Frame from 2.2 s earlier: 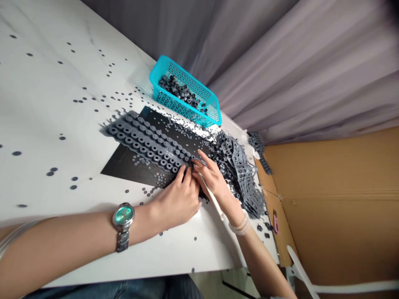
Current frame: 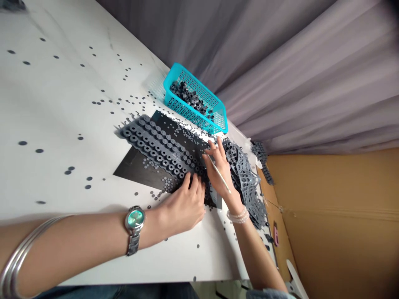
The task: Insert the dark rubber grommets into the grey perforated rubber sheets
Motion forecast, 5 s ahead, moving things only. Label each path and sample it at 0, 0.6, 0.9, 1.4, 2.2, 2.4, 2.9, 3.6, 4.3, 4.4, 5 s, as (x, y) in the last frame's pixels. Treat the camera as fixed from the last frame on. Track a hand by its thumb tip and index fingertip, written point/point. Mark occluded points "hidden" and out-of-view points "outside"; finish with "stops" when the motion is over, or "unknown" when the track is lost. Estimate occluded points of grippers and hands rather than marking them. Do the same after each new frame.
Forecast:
right hand: (206, 156)/(202, 150) (199, 178)/(194, 176) (201, 171)/(195, 169) (204, 175)/(200, 172) (200, 179)/(195, 175) (199, 177)/(193, 173) (202, 170)/(197, 167) (205, 157)/(201, 152) (191, 164)/(186, 162) (192, 156)/(186, 155) (195, 173)/(189, 170)

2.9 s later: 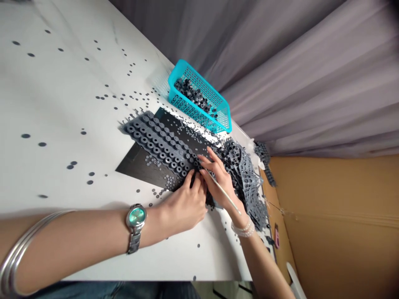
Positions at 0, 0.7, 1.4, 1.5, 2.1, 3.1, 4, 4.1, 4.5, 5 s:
right hand: (204, 170)/(199, 166) (208, 156)/(204, 151) (193, 163)/(188, 160) (194, 155)/(188, 154) (197, 172)/(191, 169) (197, 158)/(191, 153) (197, 139)/(193, 137) (194, 148)/(190, 145) (186, 156)/(181, 152) (192, 138)/(187, 133)

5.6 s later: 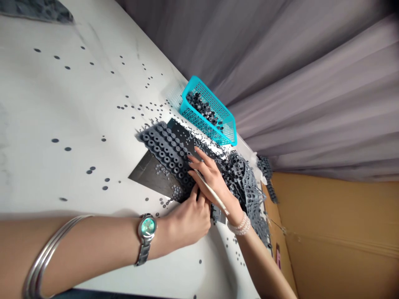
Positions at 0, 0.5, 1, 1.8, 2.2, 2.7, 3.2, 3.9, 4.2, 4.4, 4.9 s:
left hand: (209, 220)/(207, 205) (210, 221)/(209, 201) (209, 221)/(208, 203) (208, 222)/(206, 209) (208, 221)/(207, 207) (210, 222)/(209, 201) (192, 178)/(186, 162) (184, 182)/(183, 161) stops
right hand: (191, 172)/(187, 168) (198, 151)/(193, 146) (189, 161)/(185, 158) (190, 168)/(184, 164) (187, 158)/(182, 158) (193, 128)/(185, 126) (194, 152)/(190, 148) (186, 157)/(182, 154) (190, 148)/(185, 147) (197, 144)/(194, 142) (184, 160)/(179, 157)

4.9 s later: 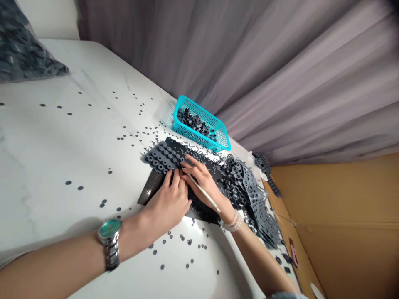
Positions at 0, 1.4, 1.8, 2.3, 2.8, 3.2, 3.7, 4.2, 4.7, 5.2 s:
right hand: (185, 175)/(180, 172) (188, 156)/(185, 153) (181, 172)/(175, 170) (187, 153)/(183, 150) (178, 163)/(173, 160) (181, 151)/(176, 152) (177, 169)/(171, 166) (181, 150)/(176, 149) (174, 160)/(169, 158) (178, 143)/(174, 141)

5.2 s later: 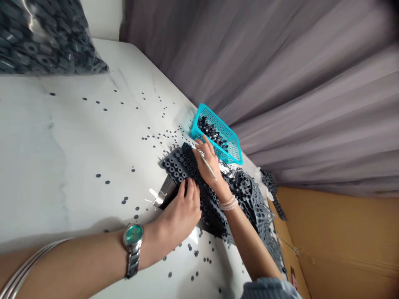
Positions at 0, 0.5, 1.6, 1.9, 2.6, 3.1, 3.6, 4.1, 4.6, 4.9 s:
left hand: (198, 208)/(196, 192) (198, 208)/(195, 190) (198, 208)/(196, 191) (198, 208)/(197, 191) (196, 208)/(196, 191) (193, 195)/(191, 175) (191, 177)/(192, 161) (213, 208)/(211, 204) (214, 207)/(210, 206) (215, 208)/(209, 206)
right hand: (195, 150)/(191, 148) (186, 171)/(181, 167) (184, 153)/(179, 152) (187, 150)/(183, 147) (183, 152)/(178, 153) (231, 159)/(227, 158) (254, 200)/(247, 205) (229, 206)/(226, 213) stops

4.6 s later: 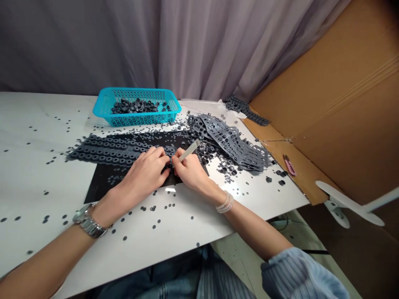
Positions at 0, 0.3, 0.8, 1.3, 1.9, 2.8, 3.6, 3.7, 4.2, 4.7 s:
left hand: (167, 166)/(167, 167) (169, 165)/(168, 168) (147, 144)/(145, 143) (145, 152)/(150, 147) (161, 166)/(166, 164) unknown
right hand: (174, 156)/(177, 165) (173, 156)/(176, 163) (174, 155)/(178, 163) (173, 153)/(179, 162) (171, 156)/(176, 166) (175, 152)/(178, 162) stops

